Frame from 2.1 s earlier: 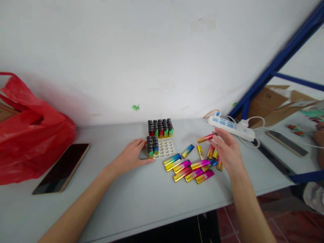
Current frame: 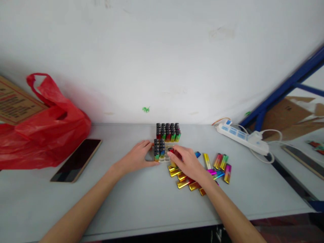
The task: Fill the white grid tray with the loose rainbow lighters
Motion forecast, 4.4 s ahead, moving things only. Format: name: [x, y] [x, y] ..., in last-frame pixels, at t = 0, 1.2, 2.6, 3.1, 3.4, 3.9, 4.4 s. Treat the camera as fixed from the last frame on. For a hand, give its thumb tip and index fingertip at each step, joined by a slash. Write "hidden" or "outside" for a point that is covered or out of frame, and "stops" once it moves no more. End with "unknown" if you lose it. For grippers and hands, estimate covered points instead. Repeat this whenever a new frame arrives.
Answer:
red and gold lighter: [171, 151] [157, 156] stops
red and gold lighter: [218, 161] [219, 158] [177, 145] [170, 143] [170, 143] [165, 144] [164, 144]
right hand: [168, 153]/[172, 159] [214, 154]/[217, 150] [169, 141]/[175, 151] [167, 144]/[168, 149] [168, 142]/[169, 145] [164, 147]/[165, 150] [192, 157]/[190, 154]

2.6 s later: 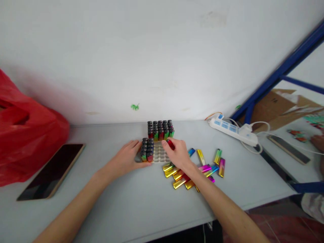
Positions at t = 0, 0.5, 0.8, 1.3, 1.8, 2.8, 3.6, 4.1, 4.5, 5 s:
red and gold lighter: [171, 144] [163, 143] [163, 142] [158, 144] stops
magenta and gold lighter: [207, 183] [207, 183] [207, 183] [207, 183] [207, 183] [203, 179] [176, 136] [178, 143] [176, 144] [173, 146]
right hand: [162, 141]/[170, 151] [160, 144]/[162, 149] [161, 142]/[162, 145] [158, 147]/[159, 149] [188, 156]/[185, 153] [211, 180]/[206, 173] [174, 129]/[173, 132] [170, 140]/[178, 149] [167, 141]/[177, 151] [165, 143]/[173, 151]

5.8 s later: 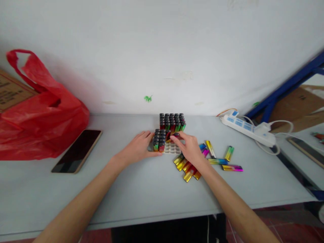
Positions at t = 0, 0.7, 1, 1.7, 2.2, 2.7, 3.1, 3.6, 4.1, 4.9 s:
magenta and gold lighter: [188, 166] [188, 166] [188, 166] [193, 163] [199, 125] [186, 135] [185, 140] [183, 140] [180, 139] [168, 142]
right hand: [171, 137]/[174, 141] [193, 140]/[192, 141] [200, 161]/[194, 155] [197, 165]/[195, 159] [197, 116]/[193, 117] [178, 132]/[184, 142] [178, 139]/[182, 146] [177, 139]/[181, 146] [174, 139]/[176, 144] [168, 145]/[170, 147]

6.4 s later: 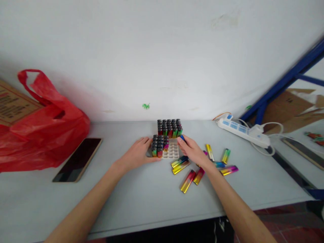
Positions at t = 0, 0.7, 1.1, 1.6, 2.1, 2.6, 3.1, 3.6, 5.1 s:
blue and gold lighter: [183, 138] [183, 143] [181, 142] [172, 147] [169, 147] [165, 150] stops
blue and gold lighter: [219, 164] [219, 164] [219, 164] [219, 164] [219, 164] [219, 164] [219, 164] [217, 165] [188, 142]
right hand: [177, 137]/[179, 146] [175, 140]/[181, 151] [175, 140]/[177, 145] [171, 146]/[175, 153] [167, 153]/[170, 154] [164, 155]/[169, 153] [167, 151]/[172, 151] [217, 167]/[211, 161] [181, 140]/[187, 148]

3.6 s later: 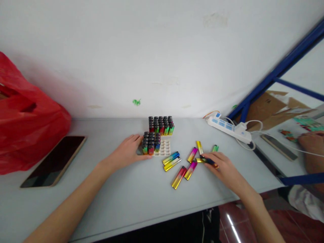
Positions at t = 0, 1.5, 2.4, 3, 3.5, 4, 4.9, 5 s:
blue and gold lighter: [207, 161] [179, 139] [173, 141] [167, 147] [157, 149] stops
silver and gold lighter: [173, 164] [173, 164] [173, 164] [173, 164] [173, 164] [173, 164] [180, 154] [187, 146]
right hand: [206, 162]/[201, 157] [173, 137]/[179, 145] [166, 141]/[168, 141] [163, 145]/[167, 152] [156, 153]/[163, 155] [178, 161]/[175, 157] [184, 157]/[184, 152] [190, 143]/[189, 142]

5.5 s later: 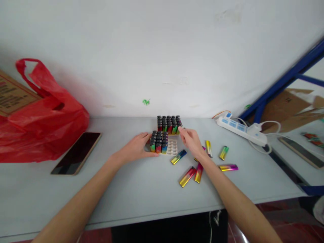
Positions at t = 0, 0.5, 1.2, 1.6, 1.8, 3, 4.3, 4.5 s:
silver and gold lighter: [182, 130] [182, 137] [178, 137] [173, 138] [172, 137] stops
magenta and gold lighter: [201, 151] [201, 151] [201, 151] [201, 151] [201, 151] [201, 151] [186, 129] [179, 128]
right hand: [177, 126]/[184, 138] [175, 134]/[184, 144] [174, 136]/[175, 141] [172, 136]/[175, 141] [171, 137]/[173, 141] [192, 129]/[190, 129] [184, 123]/[182, 127] [175, 127]/[175, 132]

